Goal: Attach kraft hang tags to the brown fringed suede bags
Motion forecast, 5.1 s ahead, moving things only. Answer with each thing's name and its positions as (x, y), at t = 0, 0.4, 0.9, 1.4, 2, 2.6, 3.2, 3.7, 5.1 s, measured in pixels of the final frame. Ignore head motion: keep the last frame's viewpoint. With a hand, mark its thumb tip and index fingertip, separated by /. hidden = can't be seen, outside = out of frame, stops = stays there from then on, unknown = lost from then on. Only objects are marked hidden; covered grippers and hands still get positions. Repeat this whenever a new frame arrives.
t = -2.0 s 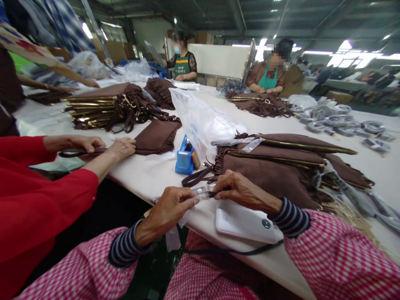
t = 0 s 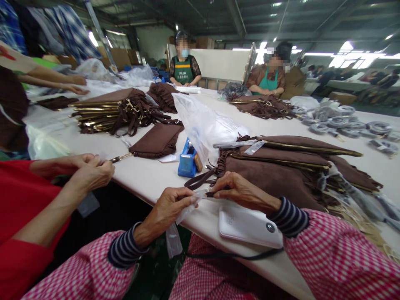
clear plastic strap sleeve: (188, 208) (192, 214) (205, 214) (212, 205) (215, 206) (210, 202) (212, 200) (210, 200) (215, 193)
bunch of clear plastic sleeves: (174, 239) (177, 237) (198, 230) (201, 221) (207, 228) (188, 233) (193, 233) (187, 232) (204, 224)
left hand: (198, 199)/(198, 206) (212, 199)/(209, 211) (222, 197)/(218, 205) (224, 197)/(221, 203) (229, 194)/(223, 198) (229, 203)/(215, 216) (229, 199)/(221, 209) (225, 197)/(220, 209) (227, 187)/(226, 195)
right hand: (214, 196)/(211, 200) (217, 199)/(211, 193) (245, 199)/(239, 192) (233, 199)/(232, 200) (231, 201)/(228, 197) (231, 199)/(227, 196) (231, 203)/(230, 194) (232, 198)/(229, 200) (236, 198)/(230, 193)

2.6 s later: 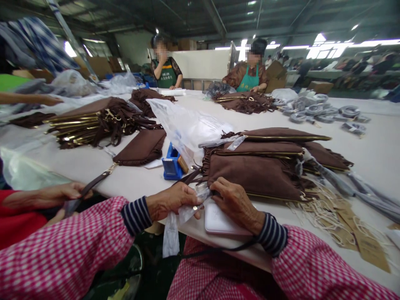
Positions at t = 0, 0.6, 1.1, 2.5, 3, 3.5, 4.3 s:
clear plastic strap sleeve: (194, 202) (196, 199) (194, 199) (199, 192) (199, 193) (198, 195) (197, 201)
bunch of clear plastic sleeves: (171, 235) (176, 234) (171, 234) (188, 224) (191, 229) (190, 232) (186, 233)
left hand: (209, 200)/(199, 214) (210, 196)/(205, 207) (206, 195)/(204, 206) (209, 185)/(208, 193) (208, 192)/(208, 195) (209, 192)/(208, 197) (210, 191)/(208, 201)
right hand: (216, 196)/(212, 193) (216, 199)/(214, 191) (216, 194)/(213, 197) (219, 194)/(213, 190) (218, 195)/(216, 197) (221, 195)/(218, 199) (223, 193)/(221, 196)

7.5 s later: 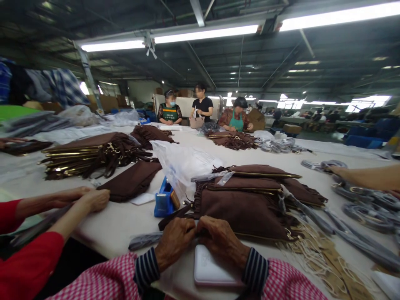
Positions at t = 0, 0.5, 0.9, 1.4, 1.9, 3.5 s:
clear plastic strap sleeve: (153, 239) (155, 237) (153, 239) (152, 239) (155, 238) (181, 240)
bunch of clear plastic sleeves: (173, 270) (177, 269) hidden hidden hidden (150, 288)
left hand: (200, 228)/(194, 240) (197, 226)/(192, 239) (200, 226)/(193, 243) (195, 235)/(192, 246) (193, 240)/(194, 236) (185, 231)/(182, 241)
right hand: (203, 239)/(201, 236) (199, 235)/(198, 236) (202, 235)/(200, 240) (198, 237)/(199, 233) (195, 237)/(197, 238) (202, 236)/(202, 242)

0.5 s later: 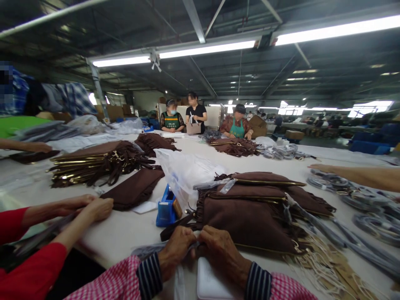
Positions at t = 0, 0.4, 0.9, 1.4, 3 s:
clear plastic strap sleeve: (156, 248) (155, 250) (154, 250) (157, 249) (183, 251)
bunch of clear plastic sleeves: (179, 283) hidden hidden hidden outside
left hand: (200, 237)/(195, 250) (203, 237)/(196, 256) (198, 247)/(195, 258) (196, 252)/(197, 247) (188, 242)/(185, 252)

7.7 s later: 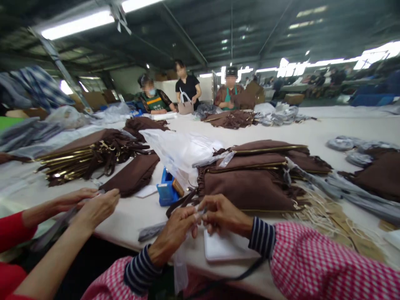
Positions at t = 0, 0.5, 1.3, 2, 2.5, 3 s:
brown fringed suede bag: (246, 190) (246, 190) (246, 190) (246, 190) (239, 189) (245, 173)
clear plastic strap sleeve: (159, 229) (196, 211) (153, 233) (162, 232) (159, 226) (199, 183)
bunch of clear plastic sleeves: (181, 268) (175, 266) (165, 264) (180, 276) (180, 260) (182, 263)
left hand: (202, 215)/(198, 228) (202, 208)/(197, 221) (196, 215)/(190, 229) (193, 211)/(192, 223) (180, 206)/(184, 215) (186, 210)/(184, 225)
right hand: (202, 221)/(199, 212) (203, 215)/(202, 214) (196, 218)/(191, 205) (206, 215)/(203, 211) (255, 201)/(240, 188) (246, 145)/(248, 146)

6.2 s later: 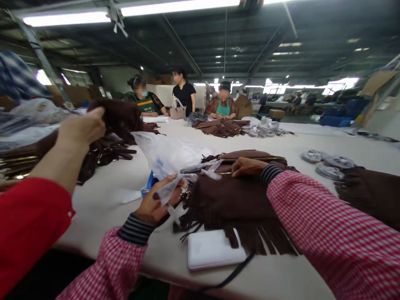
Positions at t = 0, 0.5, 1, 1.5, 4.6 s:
brown fringed suede bag: (234, 204) (237, 201) (226, 198) (226, 200) (233, 202)
clear plastic strap sleeve: (181, 187) (189, 174) hidden hidden hidden
left hand: (179, 177)/(182, 184) (194, 182)/(193, 188) (234, 162)/(237, 171) (238, 168)/(243, 170) (205, 180)/(198, 176)
right hand: (233, 177)/(236, 177) (262, 177)/(262, 181) (341, 225)/(339, 232) (333, 215)/(327, 217) (317, 178)/(323, 182)

